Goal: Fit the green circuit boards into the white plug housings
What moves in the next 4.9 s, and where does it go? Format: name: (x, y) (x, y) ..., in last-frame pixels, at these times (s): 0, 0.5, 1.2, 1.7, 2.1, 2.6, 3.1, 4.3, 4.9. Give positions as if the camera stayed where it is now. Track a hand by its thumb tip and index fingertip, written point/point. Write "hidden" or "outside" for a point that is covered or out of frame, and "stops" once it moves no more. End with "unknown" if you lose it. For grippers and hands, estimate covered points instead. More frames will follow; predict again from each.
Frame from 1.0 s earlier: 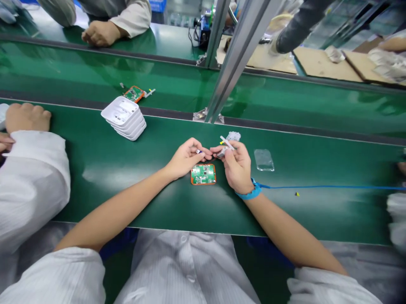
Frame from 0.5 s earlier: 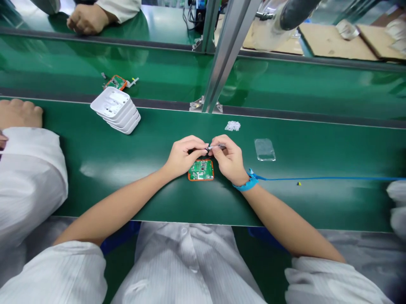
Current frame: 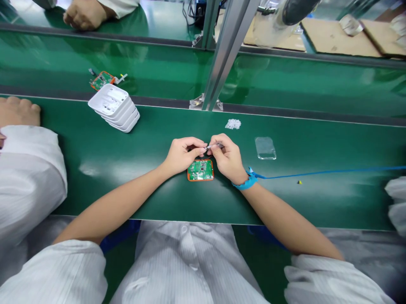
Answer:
green circuit board with orange rim: (200, 171) (201, 172) (199, 171) (198, 171) (207, 165) (216, 163) (215, 170) hidden hidden
white plug housing: (108, 100) (108, 100) (108, 100) (111, 100) (116, 75) (199, 142) (200, 152) (205, 149) (207, 149)
left hand: (206, 151)/(206, 149) (210, 152)/(201, 152) (206, 148)/(202, 148) (123, 102)/(106, 83) (127, 86)/(106, 45) (194, 131)/(194, 124) (206, 144)/(196, 137) (212, 170)/(205, 133) (213, 169)/(206, 126)
right hand: (210, 144)/(209, 148) (208, 145)/(209, 149) (206, 147)/(202, 143) (213, 145)/(218, 151) (212, 142)/(214, 132) (217, 142)/(211, 136) (208, 147)/(204, 149) (210, 150)/(207, 153) (209, 149)/(204, 155)

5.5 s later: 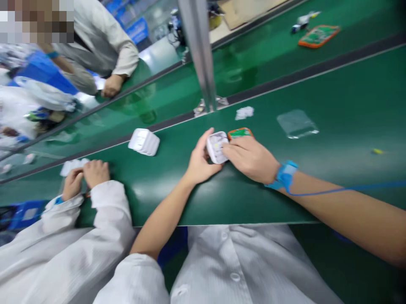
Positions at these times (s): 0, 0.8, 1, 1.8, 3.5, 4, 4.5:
green circuit board with orange rim: (240, 134) (238, 152) (230, 154) (191, 98) hidden hidden hidden
white plug housing: (218, 147) (226, 158) (219, 158) (172, 107) hidden hidden hidden
left hand: (232, 165)/(216, 130) (222, 177)/(228, 139) (224, 175)/(229, 144) (176, 109)/(164, 103) unknown
right hand: (231, 153)/(224, 156) (222, 159)/(218, 140) unknown

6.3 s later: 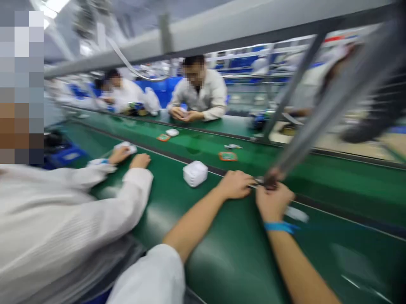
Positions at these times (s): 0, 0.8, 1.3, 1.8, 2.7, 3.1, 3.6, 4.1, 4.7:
green circuit board with orange rim: hidden outside outside (397, 195) (247, 223) (237, 231) (238, 217) (240, 227) (244, 224)
left hand: (249, 190)/(257, 185) (247, 186)/(256, 178) (247, 179)/(241, 168) (249, 180)/(241, 165) (244, 215)/(244, 206) (244, 212)/(231, 198) (245, 205)/(235, 192) (248, 210)/(239, 196) (250, 211)/(247, 205)
right hand: (262, 186)/(267, 183) (265, 186)/(273, 181) (396, 195)/outside (377, 193)/outside (240, 229)/(256, 210) (243, 211)/(241, 211) (248, 204)/(260, 197) (244, 205)/(249, 197) (248, 204)/(257, 200)

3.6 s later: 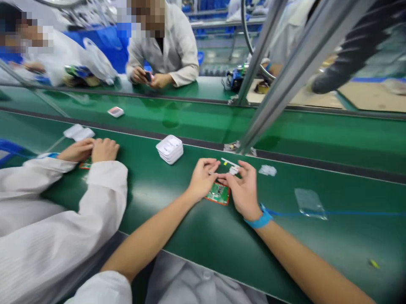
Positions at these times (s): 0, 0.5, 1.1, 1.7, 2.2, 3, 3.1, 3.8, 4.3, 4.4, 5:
green circuit board with orange rim: (218, 193) (222, 203) (225, 198) (227, 194) (229, 197) (228, 201) (227, 201) (237, 219) (256, 210) (257, 208) (252, 211)
white plug housing: (169, 145) (169, 145) (169, 145) (169, 145) (169, 145) (169, 145) (169, 145) (172, 145) (211, 167) (225, 189) (228, 195)
left hand: (226, 176)/(215, 165) (229, 181)/(220, 168) (231, 181)/(228, 175) (227, 178)/(226, 177) (227, 182)/(221, 172) (227, 181)/(225, 171) (223, 179)/(220, 165) (179, 151)/(159, 137) (206, 179)/(196, 145) (218, 203)/(219, 157) (233, 191)/(225, 178)
right hand: (228, 175)/(240, 165) (225, 176)/(230, 167) (229, 175)/(237, 169) (232, 173)/(231, 176) (232, 173)/(231, 179) (229, 176)/(227, 180) (230, 176)/(229, 180) (235, 189)/(235, 184) (243, 183)/(233, 182) (241, 186)/(231, 184) (231, 188)/(228, 191)

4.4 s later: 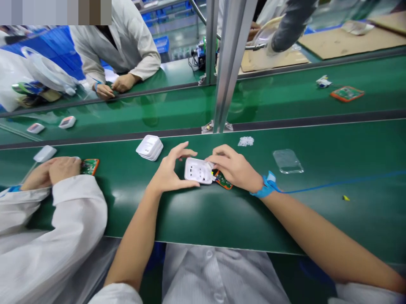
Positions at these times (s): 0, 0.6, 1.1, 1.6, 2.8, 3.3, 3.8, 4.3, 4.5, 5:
green circuit board with orange rim: (223, 180) (222, 182) (231, 172) (239, 162) (233, 159) (230, 184) (166, 101) (166, 96) stops
white plug housing: (199, 171) (207, 174) (211, 170) (210, 168) (217, 170) (206, 173) (185, 99) (182, 95) stops
left hand: (198, 186)/(187, 142) (210, 171)/(202, 160) (215, 190)/(213, 157) (217, 187)/(212, 155) (208, 183)/(214, 156) (200, 180)/(214, 158) (190, 161)/(190, 149) (196, 163)/(198, 163) (196, 163)/(198, 163) (203, 167)/(201, 148)
right hand: (217, 164)/(208, 164) (210, 168)/(209, 172) (212, 168)/(211, 167) (213, 168)/(214, 174) (212, 168)/(214, 158) (207, 170)/(211, 163) (180, 121)/(179, 118) (171, 133)/(173, 135) (171, 133)/(172, 135) (172, 165)/(174, 151)

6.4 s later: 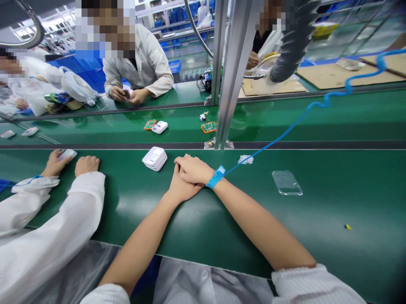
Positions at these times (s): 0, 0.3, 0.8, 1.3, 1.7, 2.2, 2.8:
right hand: (182, 175)/(175, 168) (181, 182)/(174, 170) (179, 182)/(175, 170) (168, 177)/(175, 161) (172, 173)/(174, 160) (172, 199)/(172, 181) (174, 179)/(174, 166)

